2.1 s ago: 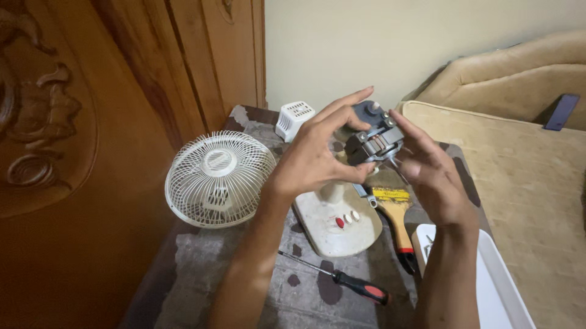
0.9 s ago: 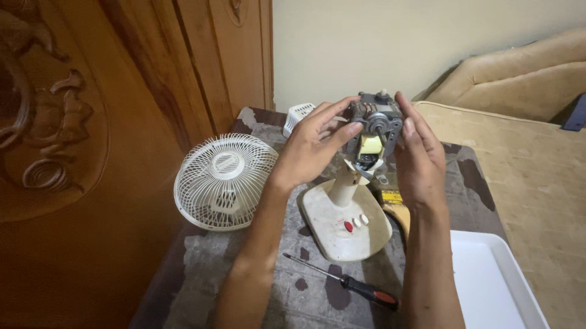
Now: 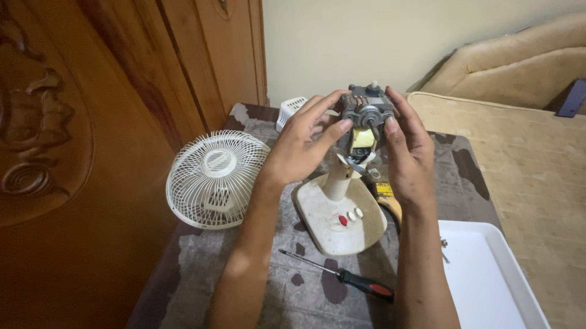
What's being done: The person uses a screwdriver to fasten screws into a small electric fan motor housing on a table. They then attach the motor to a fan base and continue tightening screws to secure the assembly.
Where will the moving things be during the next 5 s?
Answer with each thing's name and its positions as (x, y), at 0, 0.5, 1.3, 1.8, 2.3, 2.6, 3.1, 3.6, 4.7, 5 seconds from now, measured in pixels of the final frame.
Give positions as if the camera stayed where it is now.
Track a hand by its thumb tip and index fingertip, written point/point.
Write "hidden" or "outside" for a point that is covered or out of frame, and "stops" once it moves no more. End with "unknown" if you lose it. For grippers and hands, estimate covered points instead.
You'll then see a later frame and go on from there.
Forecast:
long metal screw: hidden hidden hidden hidden (447, 156) (427, 101) (390, 138) (395, 115) (389, 119) (389, 119)
left hand: (347, 125)/(349, 92) (347, 124)/(346, 92) (336, 126)/(338, 95) (341, 125)/(341, 93) (343, 125)/(341, 92) (342, 124)/(335, 90) (343, 127)/(330, 97) (347, 129)/(336, 106) (348, 136)/(342, 100) (349, 131)/(344, 97)
right hand: (388, 121)/(390, 92) (410, 120)/(406, 89) (456, 254)/(463, 251) (455, 254)/(460, 252) (445, 169)/(449, 165) (420, 127)/(422, 117) (395, 140)/(396, 131) (396, 139)/(394, 127) (419, 127)/(407, 104) (417, 132)/(410, 115)

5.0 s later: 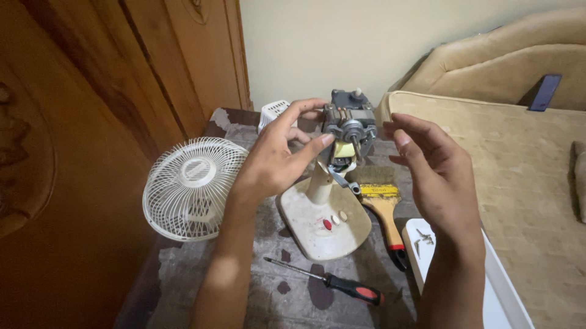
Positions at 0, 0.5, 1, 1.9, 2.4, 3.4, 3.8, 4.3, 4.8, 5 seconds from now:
grey metal fan motor: (349, 126) (351, 127) (349, 126) (345, 123) (338, 122) stops
long metal screw: (371, 132) (371, 132) (371, 132) (371, 132) (371, 132) (360, 121) stops
black and red screwdriver: (331, 281) (331, 281) (331, 283) (485, 220) (482, 186) (462, 171) (466, 171) (453, 169) (476, 171) (471, 170)
left hand: (332, 139)/(326, 103) (331, 140)/(321, 102) (330, 138)/(321, 102) (326, 134)/(317, 98) (322, 132)/(309, 99) (322, 131)/(305, 102) stops
right hand: (401, 137)/(393, 119) (379, 229)/(378, 223) (350, 306)/(345, 281) (488, 232)/(514, 200) (499, 226)/(523, 217) (489, 202)/(543, 198) (496, 203)/(557, 195) (485, 199)/(538, 191) (507, 201)/(538, 194) (505, 201)/(542, 193)

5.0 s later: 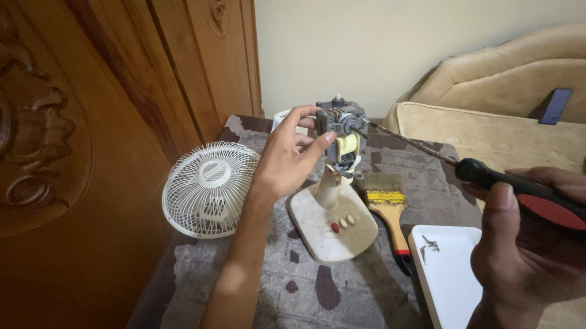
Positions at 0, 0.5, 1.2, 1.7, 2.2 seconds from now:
right hand: (500, 197)/(534, 190) (506, 190)/(516, 188) (524, 198)/(531, 182) (516, 182)/(536, 169) (517, 194)/(532, 177)

